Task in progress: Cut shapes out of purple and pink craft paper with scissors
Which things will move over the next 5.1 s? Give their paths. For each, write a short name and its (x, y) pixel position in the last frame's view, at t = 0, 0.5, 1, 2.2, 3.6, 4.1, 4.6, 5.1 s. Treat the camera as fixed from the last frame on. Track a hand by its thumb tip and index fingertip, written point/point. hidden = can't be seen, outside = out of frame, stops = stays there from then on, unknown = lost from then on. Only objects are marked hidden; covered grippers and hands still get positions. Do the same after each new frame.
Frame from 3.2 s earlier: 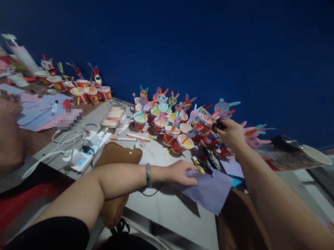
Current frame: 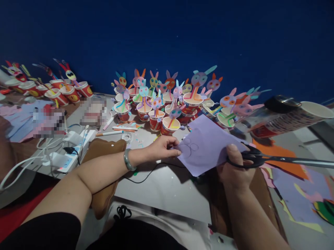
purple paper sheet with drawn outline: (206, 145) (217, 151) (217, 157) (166, 112) (175, 126) (175, 125) (174, 121) (173, 121)
black-handled scissors: (262, 158) hidden hidden (188, 152) stops
left hand: (185, 155)/(178, 151) (186, 158)/(181, 153) (187, 155)/(182, 153) (176, 131)/(174, 127) (183, 142)/(179, 142) (183, 143)/(178, 143) (178, 134)/(175, 142) (179, 134)/(175, 139)

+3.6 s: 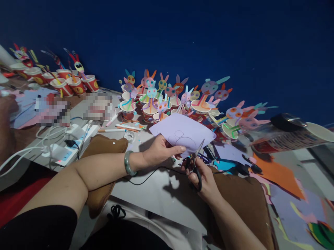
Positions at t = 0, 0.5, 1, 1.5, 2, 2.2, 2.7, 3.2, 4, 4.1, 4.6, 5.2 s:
purple paper sheet with drawn outline: (183, 131) (183, 130) (182, 126) (181, 126) (177, 128) (176, 126) (176, 127) (177, 128) (176, 126) (176, 126) (176, 125) (177, 123)
left hand: (189, 149)/(185, 148) (189, 150)/(183, 149) (186, 140)/(180, 148) (187, 141)/(180, 145) (183, 140)/(175, 148) (183, 141)/(178, 146) (183, 140)/(179, 145) (183, 140)/(183, 138) (184, 140)/(181, 135) (183, 139)/(180, 133) (182, 139)/(180, 135) (183, 136)/(180, 130)

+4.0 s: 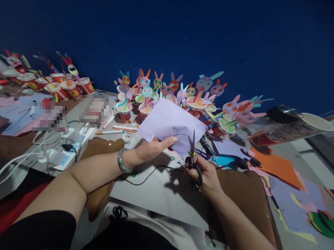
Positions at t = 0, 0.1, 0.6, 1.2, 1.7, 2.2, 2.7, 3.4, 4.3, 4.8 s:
purple paper sheet with drawn outline: (172, 124) (172, 124) (172, 123) (172, 121) (175, 120) (178, 120) (180, 122) (180, 123) (184, 123) (185, 124)
left hand: (180, 138)/(177, 133) (179, 137)/(177, 131) (178, 136)/(177, 133) (178, 134)/(176, 128) (177, 133)/(173, 127) (177, 132)/(171, 127) (177, 136)/(176, 129) (178, 137)/(176, 129) (180, 143)/(176, 128) (180, 144)/(176, 129)

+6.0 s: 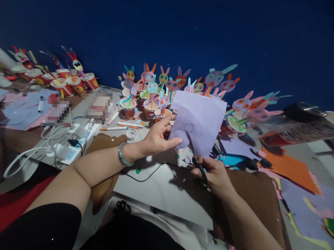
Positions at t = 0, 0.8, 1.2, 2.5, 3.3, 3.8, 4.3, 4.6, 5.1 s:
purple paper sheet with drawn outline: (197, 122) (201, 121) (204, 121) (208, 123) (207, 126) (211, 132) (202, 131) (202, 132) (197, 133)
left hand: (184, 141)/(183, 119) (185, 143)/(187, 119) (183, 143)/(187, 120) (183, 141)/(187, 120) (182, 143)/(190, 123) (181, 142)/(190, 124) (182, 142)/(190, 126) (181, 144)/(191, 129) (188, 143)/(181, 134)

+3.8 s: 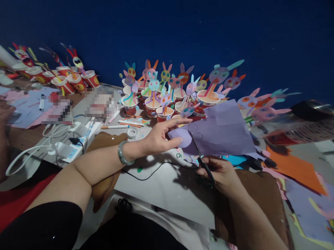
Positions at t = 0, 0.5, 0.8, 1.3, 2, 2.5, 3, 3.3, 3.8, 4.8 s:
purple paper sheet with drawn outline: (215, 131) (205, 130) (205, 131) (201, 132) (205, 137) (205, 137) (206, 139) (207, 140) (204, 140) (205, 143)
left hand: (184, 141)/(193, 122) (184, 142)/(193, 125) (184, 143)/(194, 128) (191, 142)/(184, 133) (190, 142)/(183, 139) stops

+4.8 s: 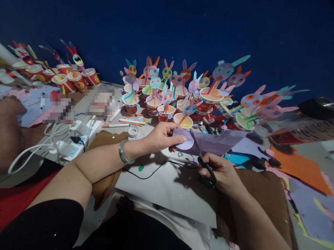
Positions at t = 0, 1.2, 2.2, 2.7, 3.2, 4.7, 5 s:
purple paper sheet with drawn outline: (208, 142) (203, 145) (197, 147) (193, 144) (188, 142) (185, 141) (185, 140)

